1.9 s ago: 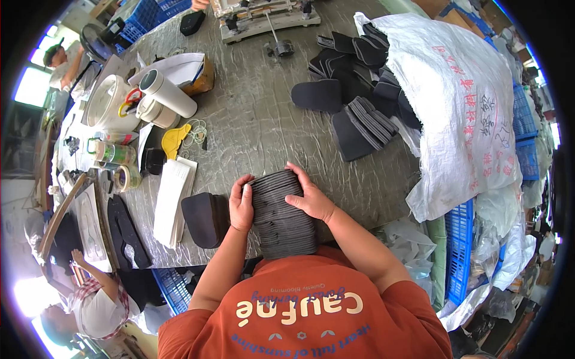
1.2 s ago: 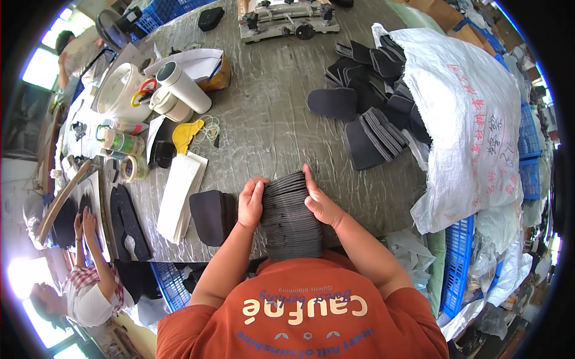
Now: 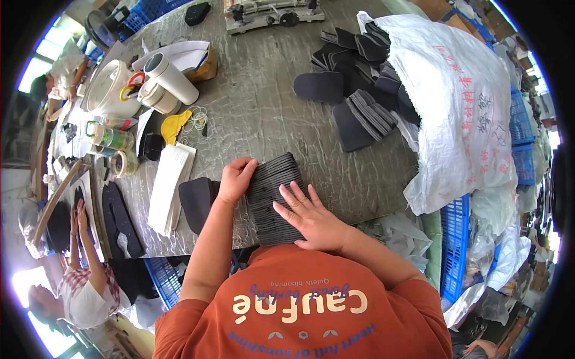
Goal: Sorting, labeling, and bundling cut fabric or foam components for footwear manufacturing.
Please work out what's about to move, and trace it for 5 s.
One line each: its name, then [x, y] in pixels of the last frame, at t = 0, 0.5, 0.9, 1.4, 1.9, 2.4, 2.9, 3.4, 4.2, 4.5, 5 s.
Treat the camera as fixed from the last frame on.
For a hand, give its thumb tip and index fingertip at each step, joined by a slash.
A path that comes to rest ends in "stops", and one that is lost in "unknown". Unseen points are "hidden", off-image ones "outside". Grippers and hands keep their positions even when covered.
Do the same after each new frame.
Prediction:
thick stack of black foam pieces: [274, 199] [267, 203] [270, 204] [269, 198] [268, 198] [270, 200] [276, 201] [279, 181] [312, 181] [292, 178] [298, 179]
rubber band: hidden hidden hidden hidden hidden [266, 160] [258, 174] [282, 192] [302, 194] [294, 175] [298, 180]
left hand: [254, 164]/[254, 166] [262, 170]/[272, 164] [271, 170]/[282, 168] [191, 127]/[194, 124] [183, 113]/[184, 117] [265, 175]/[270, 153] [273, 176]/[279, 169] [263, 235]/[265, 228] [272, 159]/[276, 156] [270, 187]/[258, 163] [269, 189]/[265, 173]
right hand: [296, 242]/[274, 205] [290, 224]/[269, 190] [299, 237]/[268, 187] [301, 236]/[271, 185] [296, 233]/[269, 186] [294, 235]/[269, 185] [297, 227]/[274, 179] [286, 207]/[291, 152] [317, 204]/[307, 172] [319, 192]/[315, 183] [312, 193]/[318, 184]

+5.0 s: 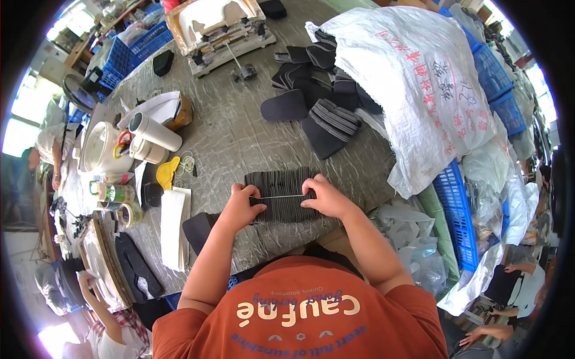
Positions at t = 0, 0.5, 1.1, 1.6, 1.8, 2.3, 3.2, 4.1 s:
thick stack of black foam pieces: [281, 196] [278, 196] [279, 195] [277, 196] [266, 186] [209, 128] stops
rubber band: [281, 197] [278, 196] [280, 194] [276, 194] [265, 183] [207, 123] [202, 116] [202, 116]
stack of black and grey foam pieces: [330, 128] [330, 128] [330, 128] [330, 128] [330, 128] [330, 128] [330, 128] [287, 188]
rounded dark foam piece: [284, 107] [284, 107] [284, 107] [284, 107] [284, 107] [284, 107] [245, 170] hidden
left hand: [262, 210]/[256, 197] [254, 203]/[244, 189] [262, 207]/[252, 191] [258, 208]/[243, 195] [252, 200]/[235, 188] [202, 148]/[182, 143] [247, 179]/[234, 155] [291, 222]/[284, 202]
right hand: [301, 205]/[305, 195] [299, 206]/[308, 185] [296, 211]/[308, 188] [294, 206]/[309, 179] [281, 201]/[295, 168] [228, 132]/[239, 112] [252, 169]/[247, 168] [300, 198]/[275, 167]

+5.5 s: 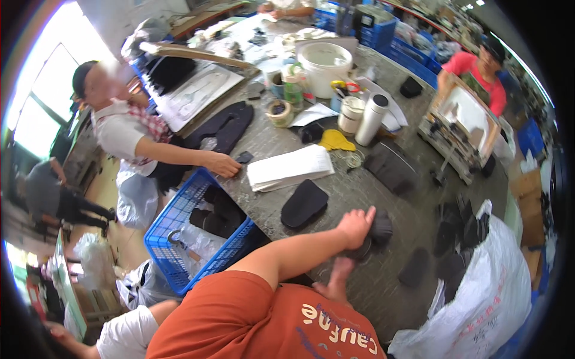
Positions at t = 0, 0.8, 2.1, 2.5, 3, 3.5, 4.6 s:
stack of black and grey foam pieces: [373, 232] [363, 243] [380, 254] [356, 261] [362, 260] [362, 257] [354, 246]
left hand: [358, 236]/[370, 208] [327, 259]/[361, 227] [350, 189]/[369, 208] [352, 232]/[353, 227] [346, 261]/[359, 226] [333, 265]/[355, 224] [345, 250]/[334, 243]
right hand: [312, 283]/[340, 260] [370, 257]/[385, 228] [385, 268]/[382, 250] [335, 279]/[378, 257] [329, 275]/[379, 255] [334, 275]/[378, 251] [398, 281]/[412, 268]

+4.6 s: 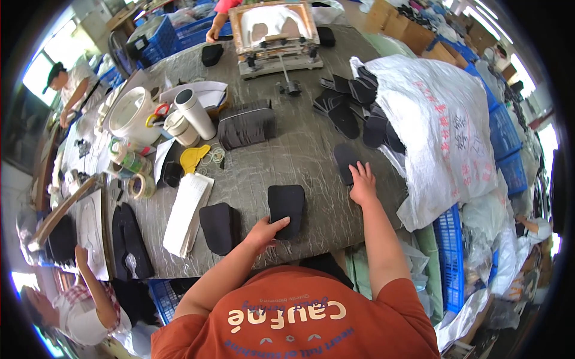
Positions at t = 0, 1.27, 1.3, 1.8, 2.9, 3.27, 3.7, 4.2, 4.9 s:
stack of black and grey foam pieces: [287, 210] [288, 199] [288, 199] [288, 199] [285, 202] [283, 202] [283, 212] [297, 212] [297, 206]
short stack of black foam pieces: [220, 228] [226, 214] [228, 213] [232, 225] hidden hidden hidden hidden hidden
left hand: [287, 217]/[278, 220] [234, 240]/[206, 211] [237, 240]/[208, 211] [238, 248]/[212, 220] [281, 213]/[278, 208] [251, 194]/[274, 196] [252, 204]/[268, 195] [258, 192]/[261, 180] [205, 204]/[183, 193]
right hand: [355, 186]/[354, 166] [247, 207]/[243, 207] [248, 206]/[244, 206] [218, 209]/[222, 199] [289, 202]/[298, 185] [303, 186]/[293, 189] [315, 174]/[295, 190] [302, 190]/[302, 181] [315, 205]/[326, 164]

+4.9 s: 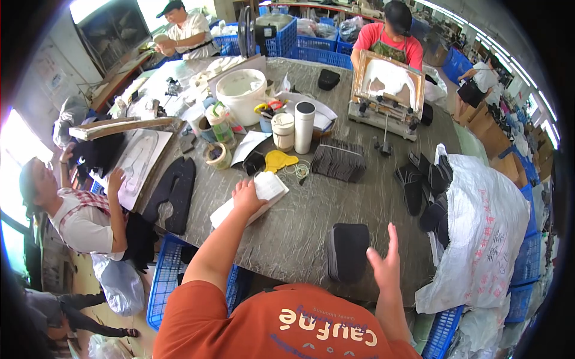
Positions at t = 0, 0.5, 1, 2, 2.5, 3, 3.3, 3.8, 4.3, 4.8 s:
white label sheet: [252, 199] [253, 197] [252, 195] [259, 201] [255, 199] [309, 226] [310, 242] [312, 245] [302, 230] [308, 234]
small white label: hidden hidden hidden hidden hidden hidden hidden [327, 245] [361, 240] [350, 245]
left hand: [265, 204]/[250, 184] [253, 192]/[249, 183] [247, 185]/[245, 183] [251, 185]/[250, 186] [242, 180]/[241, 180] [304, 213]/[302, 216] [318, 228]/[310, 236] [318, 233]/[310, 238] [323, 269]/[318, 263] [320, 271]/[316, 265]
right hand: [367, 253]/[389, 226] [345, 277]/[337, 256] [336, 282]/[334, 255] [320, 238]/[325, 220] [317, 245]/[322, 230] [319, 235]/[327, 231] [321, 249]/[324, 240] [326, 250]/[330, 247] [368, 239]/[368, 238] [358, 243]/[356, 242]

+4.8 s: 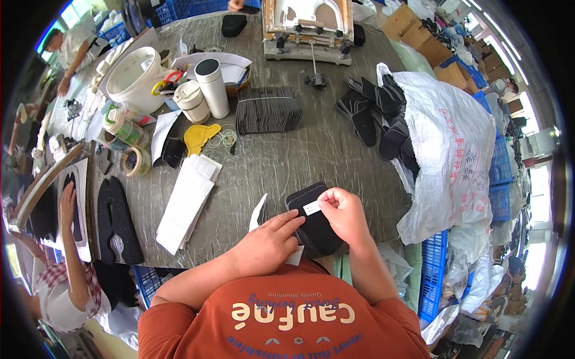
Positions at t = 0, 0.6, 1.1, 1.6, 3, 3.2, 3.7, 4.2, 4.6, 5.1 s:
white label sheet: [261, 220] [260, 218] [302, 247] [298, 244] [277, 233] [245, 213] [256, 213] [253, 213] [252, 211] [291, 245]
small white label: [313, 207] [311, 207] [310, 204] [331, 199] hidden hidden hidden hidden hidden hidden
small white label: hidden hidden hidden hidden [317, 205] [314, 206] [309, 206] [309, 205] [307, 204] [345, 188]
black foam piece: [318, 221] [318, 221] [318, 221] [329, 216] [356, 202] [356, 202] [356, 202] [356, 202] [356, 202] hidden
black foam piece: hidden hidden hidden hidden [317, 219] [317, 219] [317, 219] [317, 219] [315, 219] [346, 205]
left hand: [290, 251]/[283, 246] [292, 249]/[290, 242] [297, 240]/[295, 232] [303, 240]/[299, 236] [274, 213]/[268, 216] [287, 246]/[277, 242] [290, 246]/[282, 240] [286, 241]/[288, 235] stops
right hand: [320, 202]/[318, 202] [317, 202]/[319, 197] [320, 201]/[330, 189] [343, 194]/[347, 194] [322, 212]/[326, 209] [324, 200]/[322, 201] [316, 201]/[314, 200] [315, 202]/[318, 189] [315, 201]/[326, 188] [354, 185]/[361, 189]

